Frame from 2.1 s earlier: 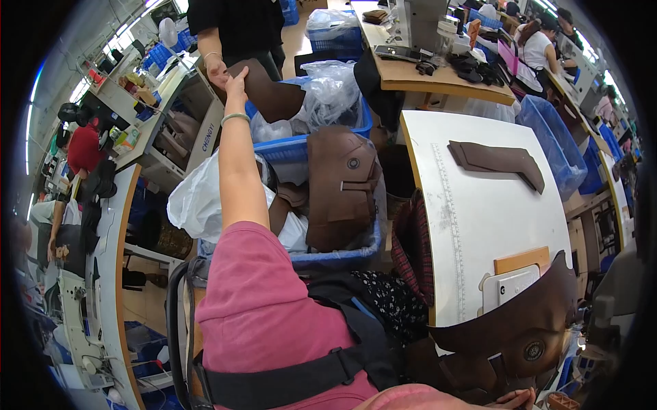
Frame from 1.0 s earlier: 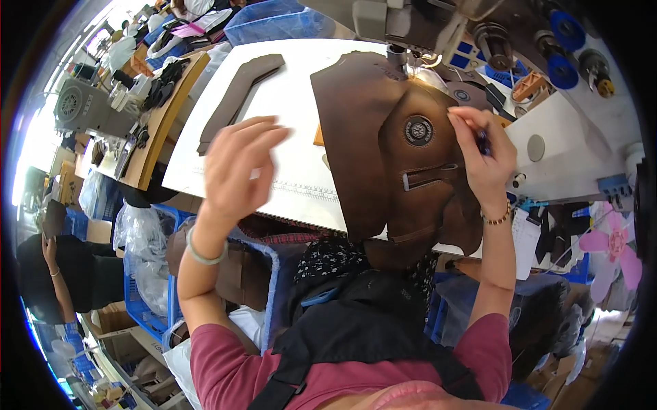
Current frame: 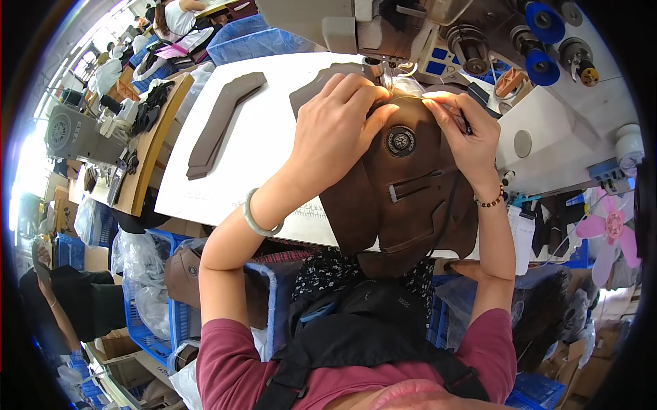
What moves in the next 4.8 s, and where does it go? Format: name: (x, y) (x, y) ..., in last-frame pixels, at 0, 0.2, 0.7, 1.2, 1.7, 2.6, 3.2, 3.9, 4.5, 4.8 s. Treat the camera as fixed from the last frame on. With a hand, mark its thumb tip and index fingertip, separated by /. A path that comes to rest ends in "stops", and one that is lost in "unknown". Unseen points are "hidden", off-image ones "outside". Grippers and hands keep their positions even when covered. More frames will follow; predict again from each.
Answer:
large brown leather boot upper with round emblem: (395, 172) (396, 171) (396, 174) (382, 193) (394, 175) (418, 146) (420, 147) (391, 153) (398, 146) (399, 148)
left hand: (390, 111)/(382, 96) (389, 112)/(383, 99) (390, 113)/(381, 106) (390, 120)/(388, 109) (410, 116)/(403, 112) (203, 236)/(202, 228) (207, 323)/(209, 333) (193, 331)/(198, 334) (100, 308)/(87, 310) (85, 313)/(75, 316)
right hand: (432, 105)/(433, 95) (432, 107)/(433, 98) (431, 113)/(432, 105) (405, 133)/(402, 99) (432, 111)/(426, 97) (453, 78)/(455, 68) (446, 79)/(450, 77) (470, 106)/(461, 96) (468, 98)/(468, 95) (478, 93)/(477, 93)

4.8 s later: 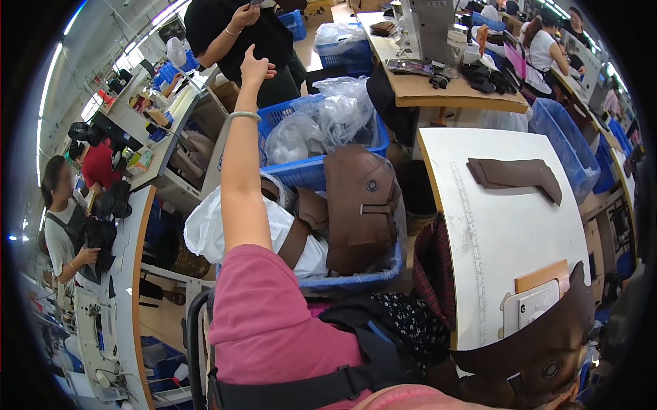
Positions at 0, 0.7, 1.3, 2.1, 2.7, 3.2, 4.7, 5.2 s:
large brown leather boot upper with round emblem: (532, 351) (531, 368) (533, 350) (523, 357) (532, 367) (526, 363) (533, 349) (531, 351)
left hand: (267, 59)/(256, 47) (312, 193)/(301, 200) (304, 173)/(300, 176) (248, 178)/(246, 184) (288, 189)/(282, 192) (390, 154)/(374, 157) (483, 202)/(473, 204) (482, 195)/(472, 197)
right hand: (574, 394)/(573, 392) (579, 387)/(576, 391) (572, 387)/(573, 387) (569, 380)/(568, 380) (578, 391)/(574, 391) (566, 392)/(574, 385) (569, 384)/(572, 386) (570, 387)/(574, 386)

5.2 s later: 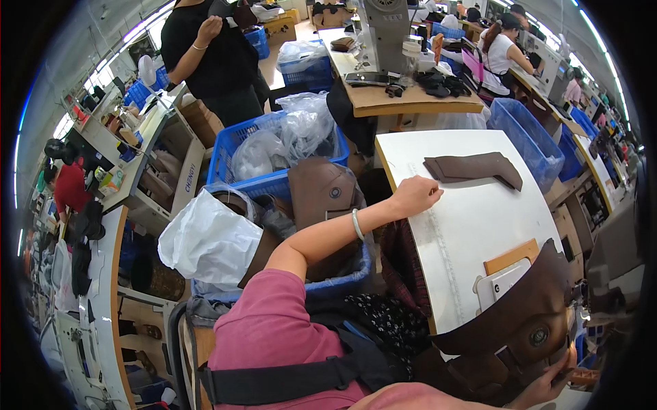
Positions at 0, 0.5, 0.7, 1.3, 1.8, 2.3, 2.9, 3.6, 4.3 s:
angled brown leather strip: (475, 165) (475, 165) (487, 166) (469, 65) (332, 34) (475, 162) (475, 164) (468, 164) (468, 164)
dark gray curved leather piece: hidden hidden hidden hidden hidden hidden hidden (210, 201) (266, 269)
left hand: (442, 192)/(433, 196) (455, 158)/(450, 146) (470, 179)/(469, 148) (413, 62)/(418, 63) (342, 55)/(354, 55) (451, 175)/(457, 159) (453, 186)/(462, 161) (377, 164)/(381, 155) (278, 252)/(255, 246)
right hand: (567, 352)/(572, 350) (563, 365)/(569, 357) (559, 367)/(564, 360) (558, 370)/(565, 360) (564, 358)/(566, 353) (562, 362)/(565, 358) (563, 364)/(561, 362) (564, 362)/(566, 360) (569, 362)/(569, 359)

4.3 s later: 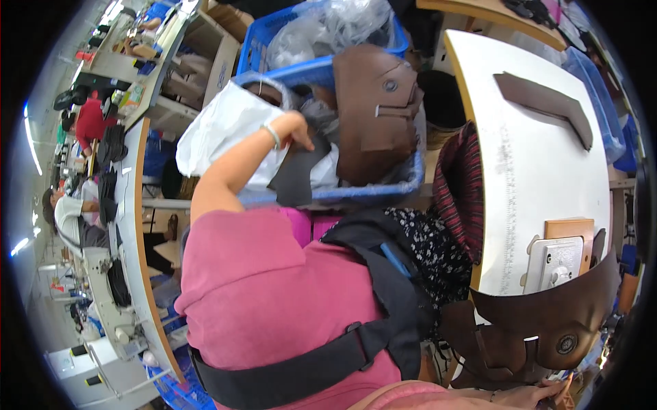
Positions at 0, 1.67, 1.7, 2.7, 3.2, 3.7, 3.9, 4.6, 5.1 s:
angled brown leather strip: (547, 100) (547, 100) (547, 100) (547, 100) (547, 100) (547, 100) (547, 100) (563, 106) (540, 49)
long angled brown leather strip: hidden (292, 158) (289, 159) (259, 115) (278, 139) (313, 142) stops
dark gray curved leather piece: (298, 172) (315, 164) stops
left hand: (315, 151)/(289, 143) (308, 124)/(300, 126) (309, 133)/(300, 133) (259, 98)/(267, 88) (257, 131)/(263, 126) (272, 127)/(261, 128) (368, 70)/(351, 64) (546, 115)/(560, 88) (537, 62)/(532, 41)
right hand: (565, 387)/(566, 382) (561, 386)/(567, 382) (562, 385)/(568, 381) (567, 379)/(570, 375) (556, 387)/(562, 383) (552, 388)/(560, 382) stops

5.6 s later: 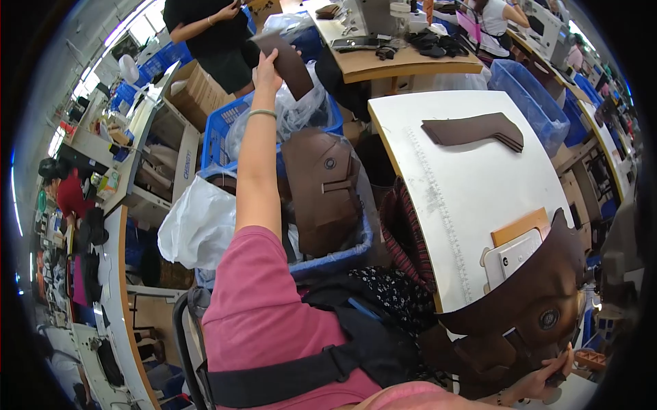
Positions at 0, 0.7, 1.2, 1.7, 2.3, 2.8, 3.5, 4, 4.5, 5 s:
angled brown leather strip: (285, 59) (287, 64) (277, 57) (266, 4) hidden hidden hidden hidden hidden hidden
small dark thread snips: (555, 378) hidden hidden hidden (556, 366) (562, 346) (565, 341) (570, 332) (567, 336) (565, 339)
left hand: (279, 48)/(281, 42) (272, 52)/(277, 44) (256, 47)/(278, 39) (249, 44)/(261, 39) (511, 175)/(518, 177) (565, 306)/(573, 294) (567, 302)/(567, 290) (587, 276)/(594, 255) (587, 281)/(592, 266) (583, 283)/(589, 270)
right hand: (565, 356)/(571, 348) (565, 354)/(566, 352) (565, 356)/(572, 348) (561, 357)/(567, 349) (567, 344)/(572, 341) (563, 328)/(578, 320) (562, 318)/(576, 312) (573, 308)/(580, 306) (572, 310)/(576, 310) (572, 311)/(573, 313)

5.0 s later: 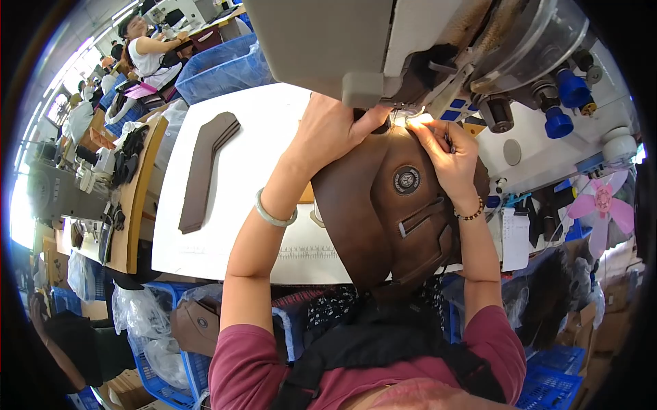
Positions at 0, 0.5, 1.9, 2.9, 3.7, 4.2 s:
small dark thread snips: (447, 142) (443, 138) (455, 133) stops
left hand: (386, 111)/(376, 94) (382, 109)/(372, 94) (397, 133)/(388, 128) (396, 138)/(386, 131) stops
right hand: (416, 128)/(419, 125) (413, 126)/(416, 116) (429, 119)/(431, 116) stops

